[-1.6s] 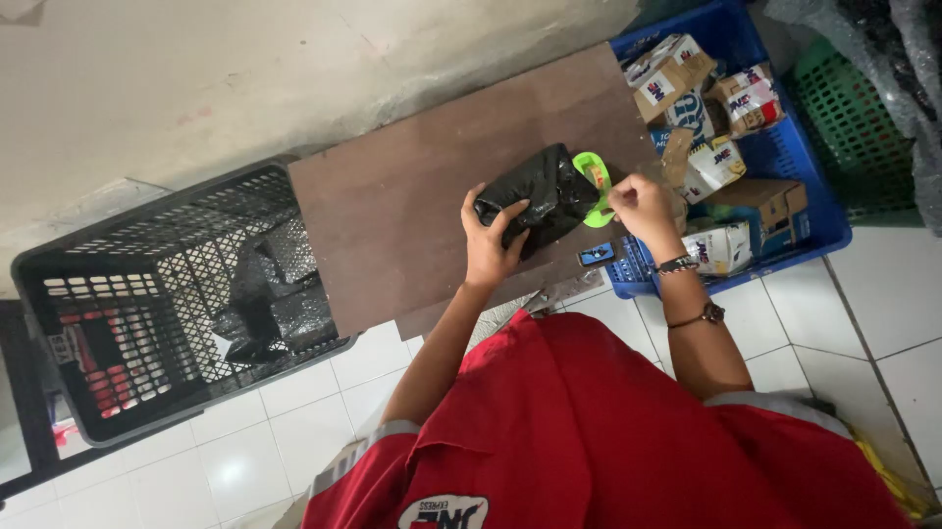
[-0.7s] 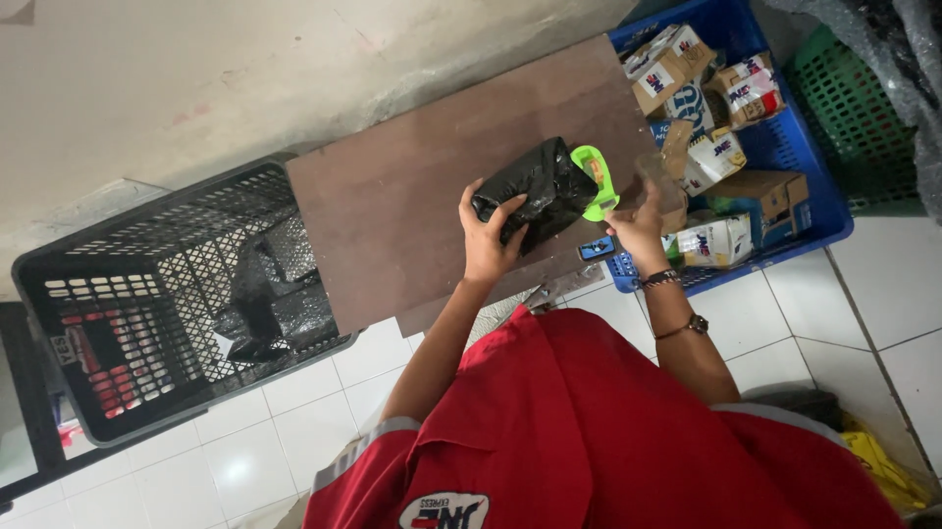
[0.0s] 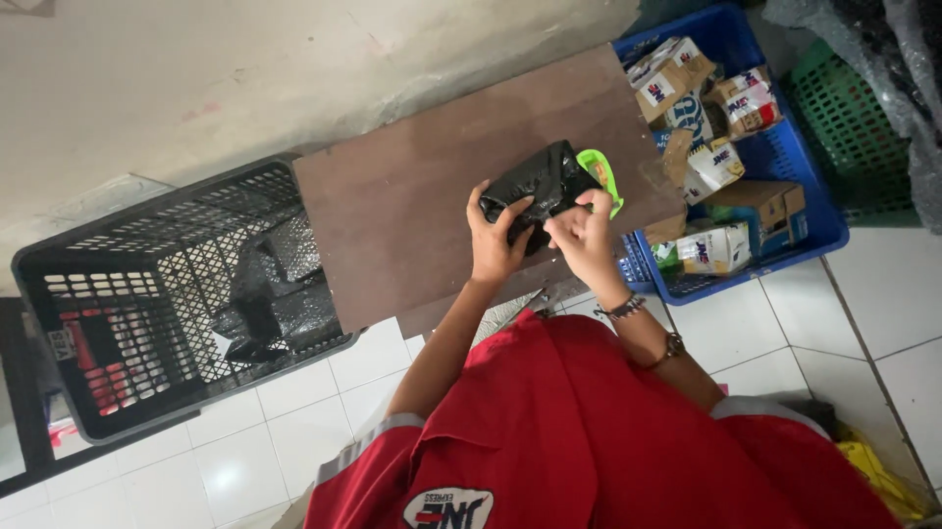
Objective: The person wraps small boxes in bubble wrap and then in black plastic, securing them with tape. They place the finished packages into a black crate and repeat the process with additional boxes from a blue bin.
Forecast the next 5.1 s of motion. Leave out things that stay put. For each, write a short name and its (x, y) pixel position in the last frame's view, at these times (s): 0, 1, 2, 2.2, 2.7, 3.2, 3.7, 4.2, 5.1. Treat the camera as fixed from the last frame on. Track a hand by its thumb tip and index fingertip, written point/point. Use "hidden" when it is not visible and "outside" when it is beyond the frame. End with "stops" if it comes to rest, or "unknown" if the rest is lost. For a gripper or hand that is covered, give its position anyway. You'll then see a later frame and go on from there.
black wrapped package: (540, 193) (534, 195) (457, 271) (443, 294) (381, 388) (320, 458) (226, 415) (155, 382) (158, 331)
left hand: (529, 230)/(526, 199) (527, 230)/(518, 195) (438, 314)/(401, 304) (406, 365)/(382, 354) (309, 525)/(310, 490) outside (151, 506)/(139, 493) (90, 458)/(95, 442) (109, 374)/(103, 374)
right hand: (552, 223)/(578, 203) (541, 240)/(564, 217) (498, 234)/(474, 215) (482, 269)/(457, 249) (424, 361)/(389, 344) (305, 483)/(289, 435) (185, 448)/(184, 399) (109, 413)/(105, 381) (147, 343)/(152, 320)

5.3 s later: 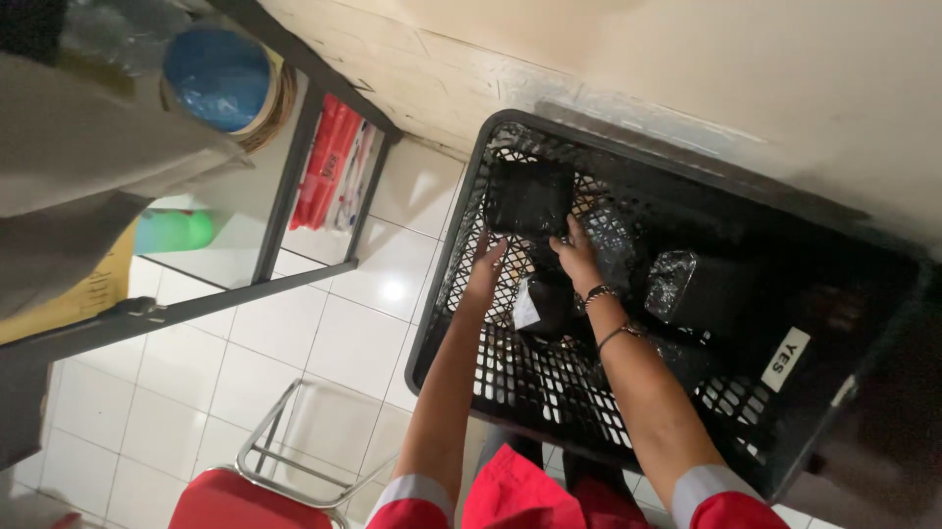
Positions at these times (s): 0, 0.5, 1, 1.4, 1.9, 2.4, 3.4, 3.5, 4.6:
black wrapped package: (528, 198) (488, 241) stops
left hand: (503, 245)/(486, 230) (534, 340)/(554, 343) outside outside outside outside outside outside outside
right hand: (551, 237)/(569, 211) (567, 362)/(560, 341) outside outside outside outside outside outside unknown

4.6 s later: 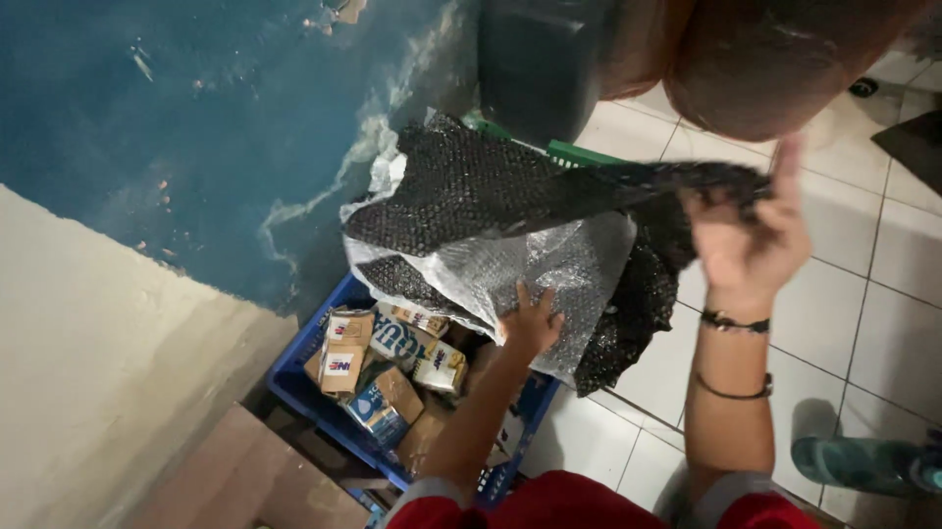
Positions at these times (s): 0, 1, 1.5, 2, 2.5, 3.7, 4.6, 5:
black bubble wrap sheet: (523, 188) (827, 235) (772, 471) outside outside outside outside outside
left hand: (561, 314)/(547, 286) (547, 285)/(540, 275) (480, 436)/(585, 391) outside outside outside outside outside
right hand: (759, 213)/(790, 140) (941, 96)/outside (718, 243)/(731, 205) (451, 405)/(454, 386) outside outside outside outside

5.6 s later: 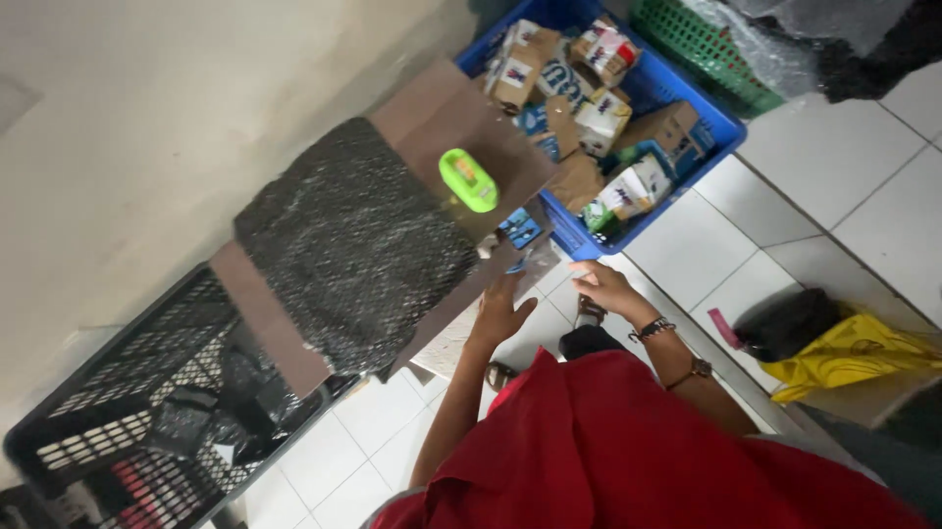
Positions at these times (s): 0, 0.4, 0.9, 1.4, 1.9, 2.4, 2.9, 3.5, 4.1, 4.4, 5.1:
small white and yellow box: (636, 188) (636, 188) (617, 179) (593, 176) (597, 166) (625, 154) (634, 160) (426, 213) (363, 211) (344, 205) (323, 192)
left hand: (534, 303)/(521, 273) (611, 250)/(601, 234) (614, 202)/(600, 199) (589, 188)/(579, 188) (588, 175)/(579, 173) (608, 150)/(591, 136) (632, 164)/(595, 128) (389, 252)/(382, 236) (404, 280)/(375, 264) (409, 267)/(374, 249) (410, 259)/(370, 232)
right hand: (574, 283)/(571, 267) (623, 230)/(621, 217) (629, 195)/(644, 178) (599, 177)/(626, 139) (605, 171)/(625, 135) (657, 136)/(650, 123) (662, 183)/(659, 132) (457, 225)/(448, 195) (387, 219)/(384, 211) (361, 205)/(361, 198) (327, 188)/(334, 185)

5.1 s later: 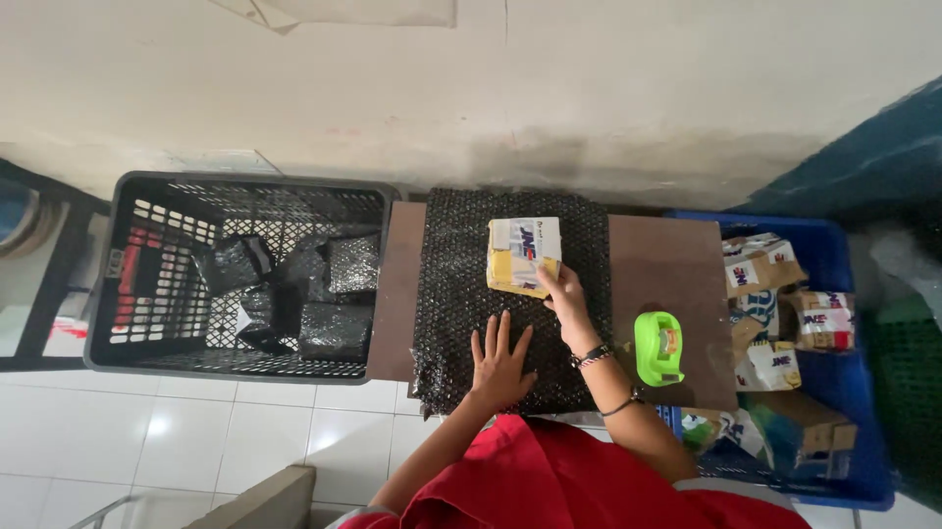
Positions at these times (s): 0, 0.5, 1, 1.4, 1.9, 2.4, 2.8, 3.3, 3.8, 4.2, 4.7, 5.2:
black bubble wrap sheet: (509, 303) (509, 303) (510, 312) (510, 324) (517, 330) (537, 322) (544, 316) (526, 307) (530, 293) (528, 268) (528, 261) (531, 255)
small white and yellow box: (524, 256) (518, 273) (518, 273) (518, 273) (518, 273) (514, 319) (532, 315) hidden hidden hidden hidden hidden
left hand: (534, 378)/(528, 327) (532, 381)/(527, 330) (534, 375)/(514, 325) (541, 366)/(491, 318) (552, 359)/(498, 320) (512, 329)/(541, 335) (535, 324)/(545, 334) (532, 404)/(541, 340) (509, 365)/(523, 355) (492, 295)/(494, 290) (497, 274)/(497, 267) (498, 259)/(494, 250)
right hand: (540, 271)/(541, 265) (559, 241)/(566, 233) (517, 219)/(521, 200) (521, 227)/(525, 217) (532, 254)/(530, 252) (525, 317)/(514, 261) (544, 320)/(531, 272) (522, 288)/(519, 282) (537, 309)/(523, 298) (518, 327)/(524, 282) (528, 258)/(541, 251) (522, 245)/(519, 203)

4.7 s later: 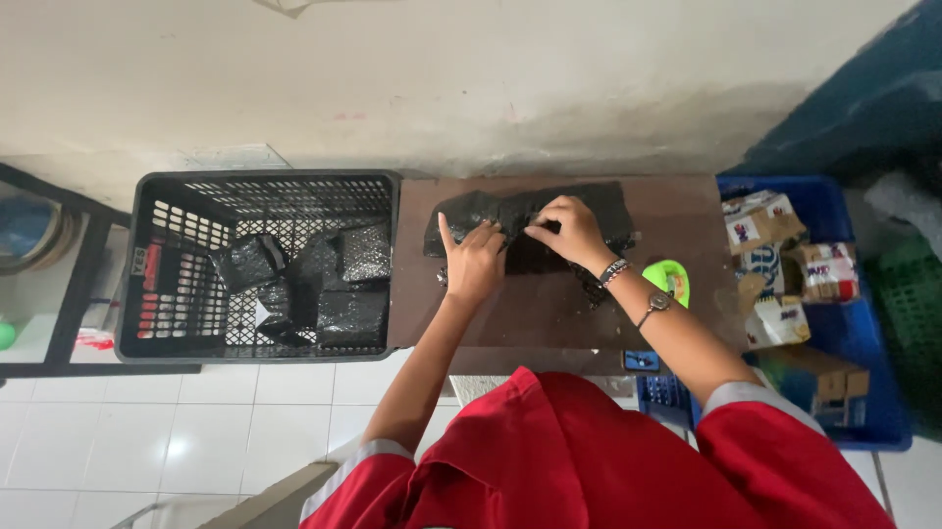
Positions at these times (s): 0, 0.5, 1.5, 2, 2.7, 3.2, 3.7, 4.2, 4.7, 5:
black bubble wrap sheet: (530, 232) (531, 228) (524, 233) (528, 243) (540, 245) (532, 257) (531, 260) (533, 266) (531, 270) (524, 291)
left hand: (501, 248)/(500, 240) (501, 233)/(496, 224) (507, 271)/(480, 199) (513, 307)/(477, 245) (530, 298)/(488, 233) (517, 274)/(512, 259) (518, 269)/(514, 255) (536, 276)/(514, 261) (518, 257)/(507, 254) (508, 254)/(497, 244)
right hand: (530, 231)/(542, 224) (523, 221)/(518, 179) (546, 224)/(548, 201) (656, 218)/(669, 197) (550, 289)/(567, 244) (579, 265)/(567, 229) (523, 277)/(549, 243) (528, 249)/(558, 235) (539, 207)/(545, 180) (522, 269)/(528, 262)

